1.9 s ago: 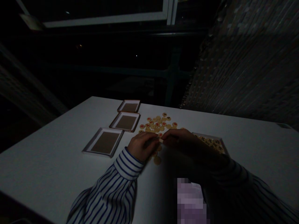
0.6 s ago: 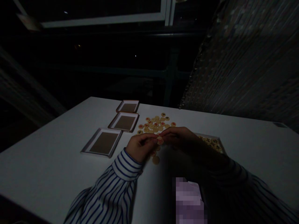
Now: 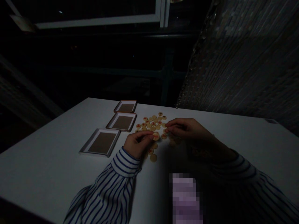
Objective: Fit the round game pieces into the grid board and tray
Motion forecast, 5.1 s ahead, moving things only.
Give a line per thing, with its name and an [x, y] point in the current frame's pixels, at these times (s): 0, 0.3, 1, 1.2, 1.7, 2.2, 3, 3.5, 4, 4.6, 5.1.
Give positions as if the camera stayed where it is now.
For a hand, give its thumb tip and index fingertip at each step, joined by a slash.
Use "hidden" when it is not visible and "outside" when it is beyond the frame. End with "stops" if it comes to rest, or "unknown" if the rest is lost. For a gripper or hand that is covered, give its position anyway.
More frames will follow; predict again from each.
round wooden game piece with red character: [156, 136] [158, 137] [169, 140] [174, 142] [190, 142] [202, 141] [203, 142] [204, 144] [210, 139] [211, 144] [210, 147]
left hand: [155, 136]/[154, 133] [158, 136]/[157, 134] [167, 139]/[165, 135] [172, 140]/[169, 136] [186, 140]/[184, 136] [198, 139]/[196, 135] [197, 145]/[195, 140] [197, 143]/[195, 139] [192, 148]/[191, 143] [191, 152]/[191, 147] [191, 152]/[191, 147]
right hand: [168, 129]/[165, 127] [176, 127]/[172, 125] [187, 140]/[181, 138] [191, 140]/[184, 139] [202, 142]/[194, 139] [208, 143]/[200, 138] [206, 144]/[197, 139] [204, 147]/[196, 142] [210, 142]/[204, 136] [212, 146]/[210, 145] [212, 147]/[211, 148]

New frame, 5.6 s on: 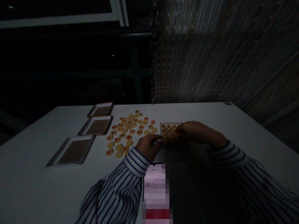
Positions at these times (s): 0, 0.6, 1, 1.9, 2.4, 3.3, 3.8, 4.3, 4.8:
left hand: [161, 142]/[162, 137] [161, 142]/[162, 138] [161, 142]/[162, 137] [157, 137]/[158, 133] [148, 129]/[148, 127] [111, 120]/[111, 118] [118, 128]/[118, 124] [127, 137]/[127, 130] [125, 135]/[127, 131]
right hand: [180, 134]/[181, 135] [181, 134]/[180, 135] [174, 136]/[176, 136] [180, 120]/[177, 119] [181, 120]/[177, 118] [177, 122]/[174, 121] [162, 127]/[160, 127] [139, 127]/[138, 125] [131, 132]/[134, 129]

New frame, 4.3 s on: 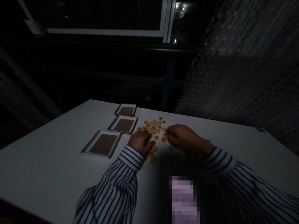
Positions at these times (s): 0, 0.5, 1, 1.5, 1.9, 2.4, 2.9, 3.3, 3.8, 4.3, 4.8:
round wooden game piece with red character: [156, 138] [156, 138] [156, 138] [158, 136] [157, 136] [160, 138] [162, 137] [170, 140] [182, 143] [195, 146] [200, 152]
left hand: [154, 142]/[152, 135] [151, 140]/[152, 136] [151, 140]/[152, 136] [150, 138]/[152, 135] [154, 136]/[155, 134] [159, 138]/[158, 135] [161, 136]/[159, 134] [169, 139]/[168, 136] [182, 142]/[181, 140] [195, 144]/[195, 142] [198, 151]/[198, 148]
right hand: [168, 136]/[165, 133] [157, 138]/[158, 136] [157, 139]/[158, 137] [158, 138]/[159, 135] [158, 139]/[158, 134] [161, 142]/[160, 137] [175, 143]/[172, 134] [192, 141]/[187, 135] [201, 145]/[195, 140] [210, 149]/[205, 144] [213, 156]/[207, 149]

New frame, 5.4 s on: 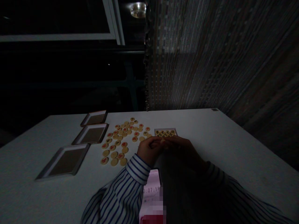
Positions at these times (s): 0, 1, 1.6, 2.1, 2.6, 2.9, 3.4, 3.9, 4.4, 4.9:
round wooden game piece with red character: [164, 142] [165, 142] [175, 136] [176, 138] [176, 139] stops
left hand: [165, 144]/[164, 141] [161, 140]/[162, 140] [158, 145]/[156, 140] stops
right hand: [167, 144]/[161, 140] [165, 145]/[164, 143] [177, 139]/[175, 133] [177, 140]/[176, 136] [177, 140]/[175, 137] [177, 140]/[175, 137] stops

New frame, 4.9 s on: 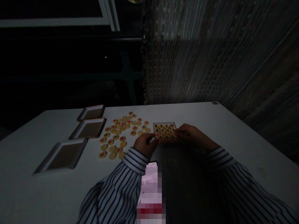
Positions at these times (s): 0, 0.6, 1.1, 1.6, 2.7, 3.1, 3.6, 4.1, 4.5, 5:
round wooden game piece with red character: [115, 121] [115, 121] [115, 121] hidden hidden hidden [113, 118] [110, 109] [112, 106] [120, 107]
left hand: [157, 139]/[156, 136] [154, 137]/[154, 133] [153, 135]/[153, 135] [125, 119]/[126, 118] [113, 121]/[115, 116] [115, 121]/[118, 118] [115, 119]/[116, 117] [114, 112]/[115, 107] [116, 108]/[116, 102] [125, 110]/[124, 102]
right hand: [178, 134]/[174, 133] [183, 125]/[180, 124] [182, 125]/[179, 124] [168, 119]/[165, 117] [133, 112]/[131, 113] [130, 113]/[129, 114] [131, 115]/[128, 116] [131, 114]/[129, 115] [137, 112]/[134, 112] [149, 113]/[145, 111]

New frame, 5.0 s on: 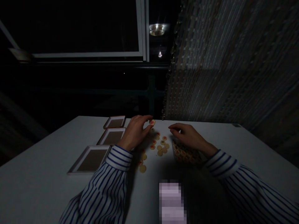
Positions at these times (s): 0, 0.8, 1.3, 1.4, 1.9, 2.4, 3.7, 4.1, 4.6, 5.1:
round wooden game piece with red character: [152, 123] [174, 139] [179, 150] [180, 152] [183, 155] [182, 154] [182, 155] stops
left hand: [153, 125]/[152, 118] [173, 142]/[174, 134] [179, 153]/[180, 146] [180, 155]/[182, 148] [183, 159]/[186, 151] [184, 158]/[181, 152] [183, 156]/[183, 151] [184, 158]/[182, 152] [184, 158]/[183, 153] [184, 157]/[185, 152]
right hand: [172, 130]/[168, 128] [193, 141]/[188, 138] [192, 152]/[187, 149] [189, 154]/[185, 150] [187, 155]/[184, 151] [187, 154]/[184, 152] [186, 157]/[185, 153] [187, 155]/[185, 152] [186, 156]/[184, 154] [186, 156]/[182, 153]

